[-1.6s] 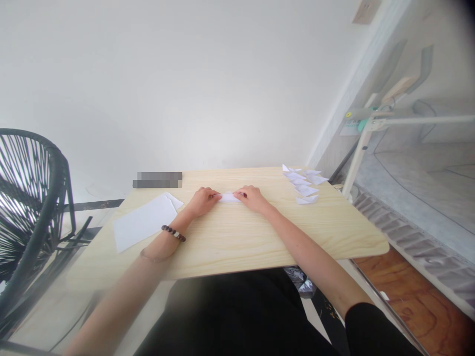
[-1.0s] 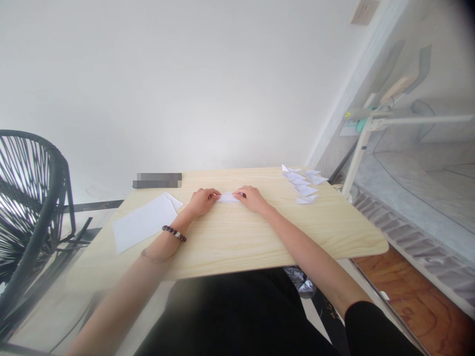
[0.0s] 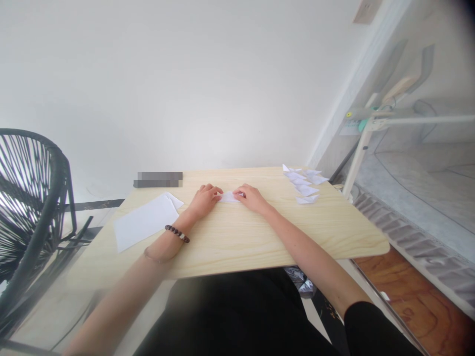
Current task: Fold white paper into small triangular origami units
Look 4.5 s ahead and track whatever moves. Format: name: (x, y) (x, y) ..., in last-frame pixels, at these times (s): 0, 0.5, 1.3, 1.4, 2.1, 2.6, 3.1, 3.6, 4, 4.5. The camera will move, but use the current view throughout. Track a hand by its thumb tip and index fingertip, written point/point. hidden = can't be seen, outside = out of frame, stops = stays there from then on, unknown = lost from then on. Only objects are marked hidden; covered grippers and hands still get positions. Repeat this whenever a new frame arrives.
left hand: (220, 197)/(223, 194) (221, 198)/(229, 200) stops
right hand: (236, 196)/(234, 196) (236, 197)/(233, 194) (236, 197)/(233, 194) (236, 197)/(233, 194) (236, 196)/(234, 194) (234, 200)/(234, 198) (236, 200)/(234, 194) (239, 199)/(233, 192) (240, 199)/(232, 194) (246, 199)/(232, 193)

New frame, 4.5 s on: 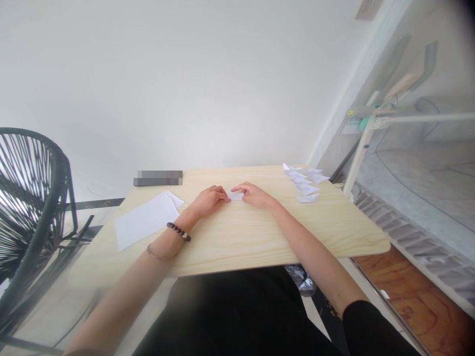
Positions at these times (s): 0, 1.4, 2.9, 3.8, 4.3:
right hand: (246, 198)/(232, 192) (236, 197)/(232, 196) (237, 192)/(240, 185) (240, 191)/(241, 184) (234, 194)/(241, 184)

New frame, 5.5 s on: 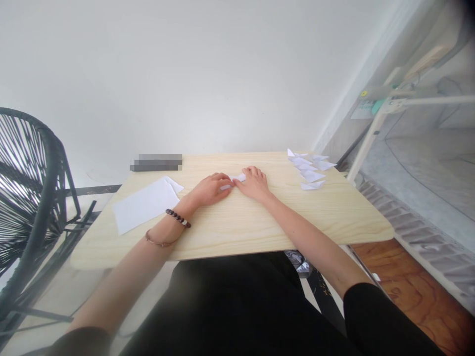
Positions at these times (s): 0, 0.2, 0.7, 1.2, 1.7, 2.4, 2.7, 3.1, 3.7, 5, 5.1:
left hand: (230, 191)/(236, 186) (230, 191)/(236, 186) (230, 188)/(234, 188) (223, 188)/(223, 194) (229, 184)/(233, 181) (220, 182)/(224, 184) (220, 184)/(226, 183) (219, 184)/(226, 185) (215, 185)/(220, 188) (223, 184)/(225, 184) (223, 184)/(225, 184)

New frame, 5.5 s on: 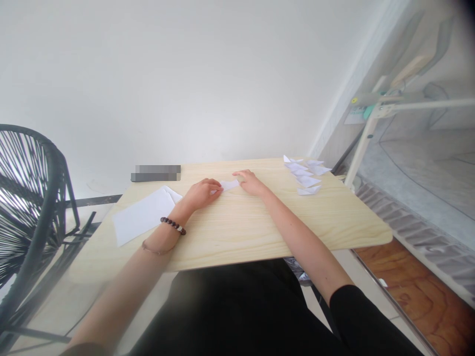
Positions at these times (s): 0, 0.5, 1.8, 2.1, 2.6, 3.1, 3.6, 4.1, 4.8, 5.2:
small folded white paper: (228, 185) (226, 187) (222, 185) (223, 185) (216, 179) (218, 181) (220, 182) (221, 184) (222, 179) (221, 179)
left hand: (220, 192)/(224, 192) (219, 190)/(219, 191) (216, 189)/(221, 182) (216, 189)/(221, 185) (216, 183)/(213, 180) (219, 186)/(218, 182) (219, 187)/(219, 184) (218, 186)/(220, 184) (216, 183)/(218, 181) (214, 184)/(218, 180)
right hand: (242, 183)/(233, 175) (237, 181)/(233, 178) (232, 185)/(231, 182) (230, 188)/(229, 182) (230, 180)/(227, 176) (228, 182)/(224, 175) (227, 185)/(225, 180) (228, 184)/(227, 186) (229, 180)/(228, 180) (229, 180)/(226, 180)

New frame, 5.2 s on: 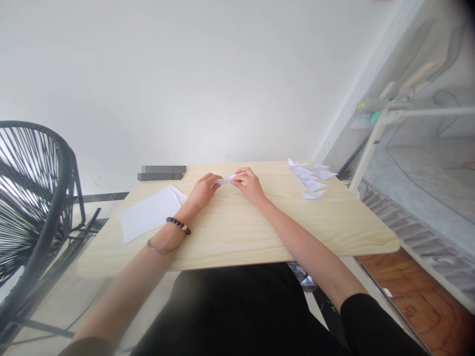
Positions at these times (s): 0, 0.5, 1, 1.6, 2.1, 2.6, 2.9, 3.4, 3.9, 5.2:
small folded white paper: (226, 180) (226, 179) (225, 181) (222, 188) (219, 193) (217, 195) (215, 195) (214, 196) (214, 196) (220, 193)
left hand: (219, 185)/(224, 181) (218, 185)/(224, 176) (220, 186)/(220, 181) (226, 189)/(224, 190) stops
right hand: (234, 182)/(232, 181) (234, 182)/(232, 180) (235, 182)/(234, 175) (234, 181)/(233, 181) (231, 185)/(230, 183) (230, 186)/(229, 186) (230, 187)/(227, 187) (229, 186)/(225, 188) (229, 187)/(225, 188) (229, 186)/(229, 190)

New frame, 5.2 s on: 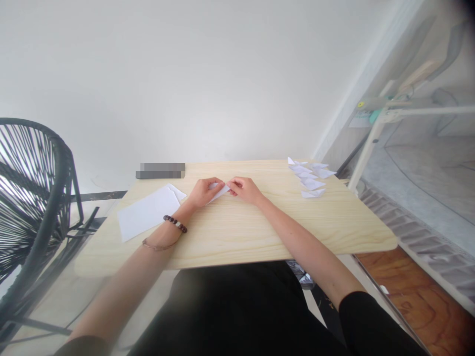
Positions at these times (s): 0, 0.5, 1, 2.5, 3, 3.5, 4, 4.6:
small folded white paper: (219, 192) (216, 196) (217, 195) (217, 195) (217, 195) (223, 180) (229, 181) (230, 182)

